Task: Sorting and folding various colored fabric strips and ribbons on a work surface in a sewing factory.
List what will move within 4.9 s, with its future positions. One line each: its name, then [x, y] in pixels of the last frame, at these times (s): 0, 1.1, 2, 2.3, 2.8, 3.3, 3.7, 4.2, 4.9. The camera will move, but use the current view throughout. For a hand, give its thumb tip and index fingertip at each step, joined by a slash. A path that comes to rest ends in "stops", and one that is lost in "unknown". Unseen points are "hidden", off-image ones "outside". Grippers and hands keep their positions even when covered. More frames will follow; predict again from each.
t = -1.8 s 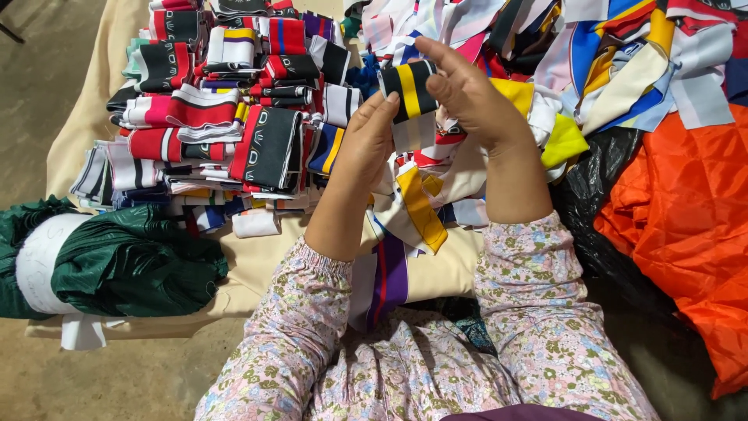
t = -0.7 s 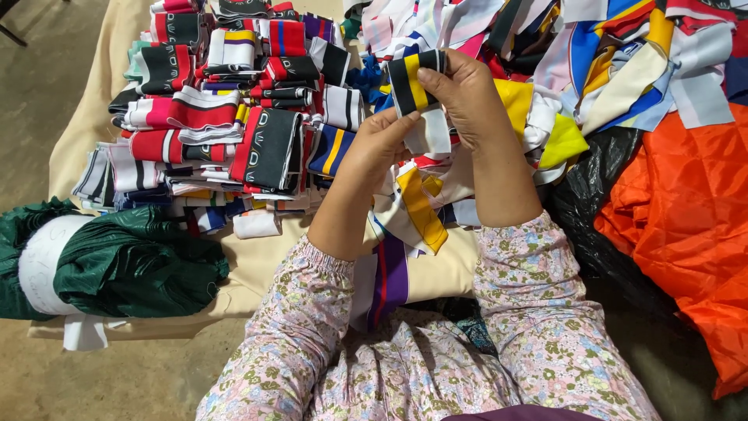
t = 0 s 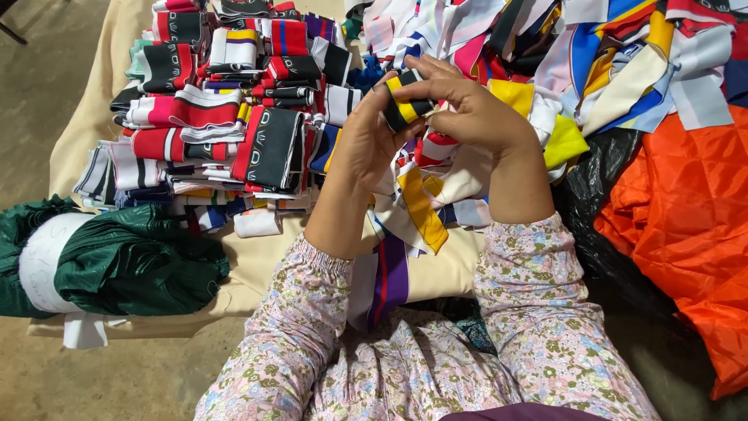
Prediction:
black fabric strip with yellow stripe: [403, 99] [404, 99] [425, 79] [376, 102] [330, 144] [331, 146] stops
pink and white fabric strip: [469, 53] [469, 53] [469, 53] [469, 53] [469, 53] [469, 53] [469, 53] [470, 53] [439, 89]
left hand: [384, 87]/[396, 74] [397, 105]/[386, 70] [452, 157]/[442, 115] [449, 161]/[447, 124] [451, 161]/[446, 122] [453, 162]/[447, 122] [452, 160]/[447, 120] [449, 161]/[444, 121] [387, 117]/[432, 110]
right hand: [436, 121]/[396, 92] [412, 101]/[405, 86] [428, 78]/[433, 65] [376, 100]/[373, 87] [329, 136]/[334, 130] [331, 133]/[334, 131] [328, 139]/[333, 132] [459, 63]/[491, 42] [442, 93]/[429, 83]

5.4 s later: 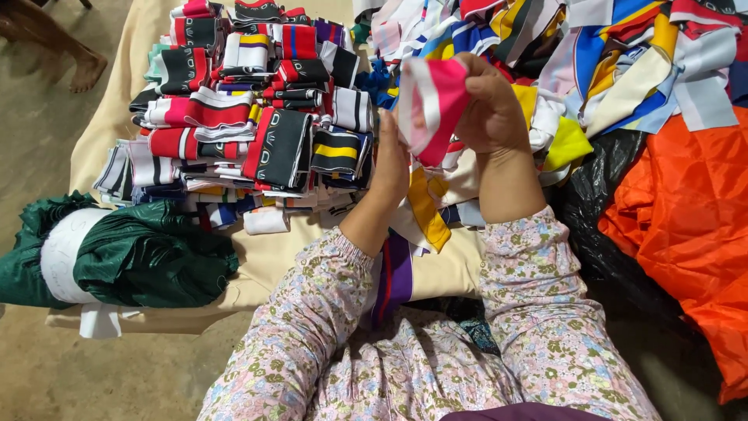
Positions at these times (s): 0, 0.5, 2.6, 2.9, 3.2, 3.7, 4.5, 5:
pink and white fabric strip: [434, 108] [412, 154] [490, 153] [479, 107] [440, 114] [421, 123] [404, 141] [411, 117]
left hand: [382, 112]/[420, 99] [381, 92]/[432, 89] [334, 286]/[361, 319] [421, 172]/[428, 109] [413, 126]/[425, 57] [429, 134]/[448, 144] [384, 96]/[423, 105] [412, 114]/[421, 94]
right hand: [468, 83]/[457, 70] [425, 175]/[432, 185] outside [531, 35]/[515, 25] [448, 73]/[443, 70] [432, 74]/[433, 83] [418, 119]/[396, 107] [428, 93]/[414, 108]

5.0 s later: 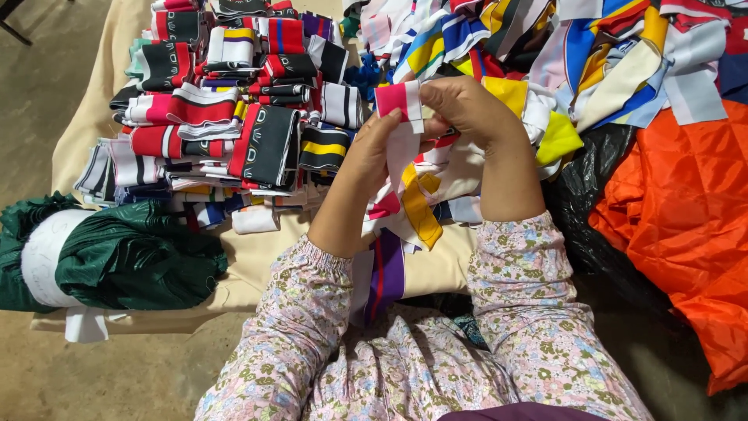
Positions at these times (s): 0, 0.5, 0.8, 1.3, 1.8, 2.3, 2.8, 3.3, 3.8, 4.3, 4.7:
pink and white fabric strip: [400, 112] [411, 96] [399, 112] [391, 116] [403, 107] [412, 98] [398, 114] [392, 118] [412, 93] [410, 94] [401, 106]
left hand: [401, 110]/[411, 89] [405, 110]/[417, 125] [393, 106]/[409, 113] [374, 98]/[393, 93] [401, 110]/[392, 70] [408, 118]/[435, 117] [396, 103]/[415, 105] [385, 100]/[396, 95] [411, 118]/[412, 94] [398, 112]/[408, 126] [387, 114]/[402, 115]
right hand: [417, 88]/[404, 104] [412, 69]/[409, 74] [408, 98]/[401, 79] [413, 117]/[388, 105] [411, 96]/[404, 85] [422, 75]/[419, 63] [409, 104]/[400, 85] [415, 109]/[396, 85] [420, 76]/[416, 63] [421, 80]/[415, 61] [409, 91]/[404, 69]

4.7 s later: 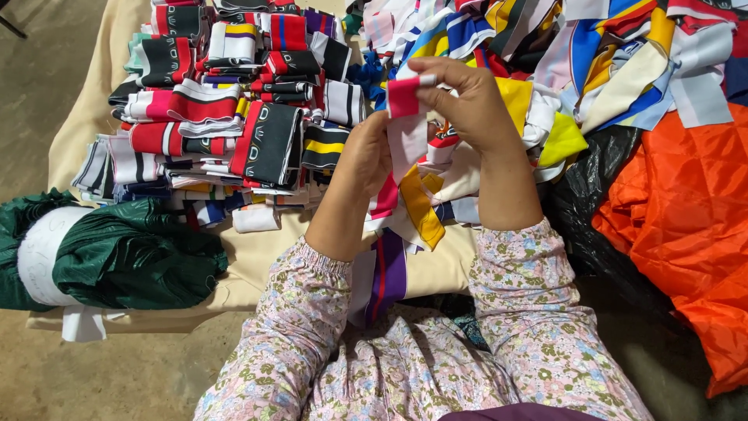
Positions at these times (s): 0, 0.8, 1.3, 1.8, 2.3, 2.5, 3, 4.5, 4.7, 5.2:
pink and white fabric strip: [407, 105] [397, 113] [393, 105] [422, 82] [436, 87] [426, 93] [406, 107] [450, 57] [476, 42] [530, 26]
left hand: [392, 114]/[407, 114] [380, 99]/[399, 101] [386, 98]/[391, 71] [418, 120]/[415, 90] [436, 167]/[430, 167] [421, 123]/[438, 111] [395, 102]/[410, 110] [394, 106]/[409, 108] [391, 104]/[409, 107] [441, 211]/[446, 218]
right hand: [416, 90]/[411, 68] [410, 117]/[397, 103] [431, 85]/[416, 55] [421, 72]/[416, 62] [437, 71]/[430, 51] [427, 80]/[422, 64] [405, 100]/[396, 76] [465, 44]/[464, 28] [491, 33]/[491, 15] [549, 25]/[552, 11]

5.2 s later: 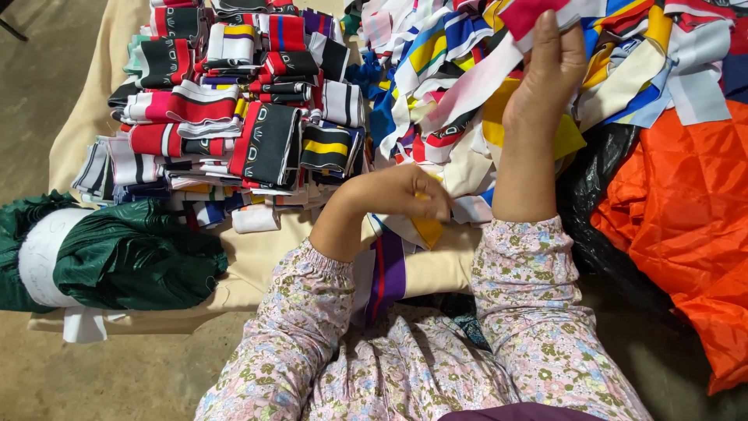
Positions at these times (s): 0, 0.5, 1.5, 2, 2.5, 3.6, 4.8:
pink and white fabric strip: [528, 23] [431, 92] [428, 94] [407, 92] [395, 109] [411, 92] [408, 93]
left hand: [440, 210]/[446, 216] [423, 128]/[422, 95] [428, 135]/[430, 106] [404, 108]/[419, 119] [376, 94]/[396, 94] [406, 108]/[416, 120] [409, 116]/[415, 98]
right hand: [547, 22]/[550, 9] [445, 80]/[432, 55] [436, 80]/[424, 51] [410, 83]/[407, 69] [417, 113]/[391, 98] [416, 81]/[409, 69] [417, 82]/[412, 72]

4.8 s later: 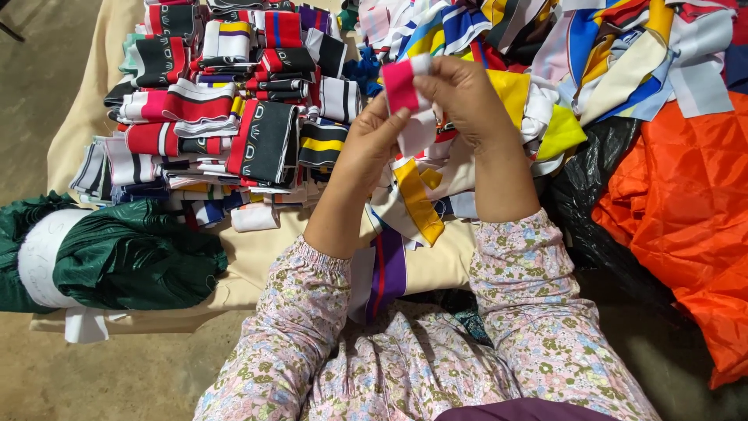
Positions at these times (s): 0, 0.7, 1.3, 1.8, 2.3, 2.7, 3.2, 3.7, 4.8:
pink and white fabric strip: [406, 89] [496, 25] [416, 77] [402, 86] [397, 110] [399, 105] [412, 80] [351, 83] [332, 100]
left hand: [406, 112]/[412, 93] [458, 220]/[470, 224] [412, 115]/[410, 87] [393, 108]/[406, 102] [383, 97]/[395, 91] [390, 102]/[398, 81] [442, 149]/[439, 116] [448, 170]/[444, 145] [451, 165]/[444, 126]
right hand: [414, 77]/[409, 67] [520, 27]/[517, 0] [425, 71]/[418, 52] [410, 85]/[403, 58] [427, 107]/[399, 90] [408, 98]/[396, 95] [415, 79]/[415, 71] [358, 80]/[358, 69] [329, 96]/[345, 76]

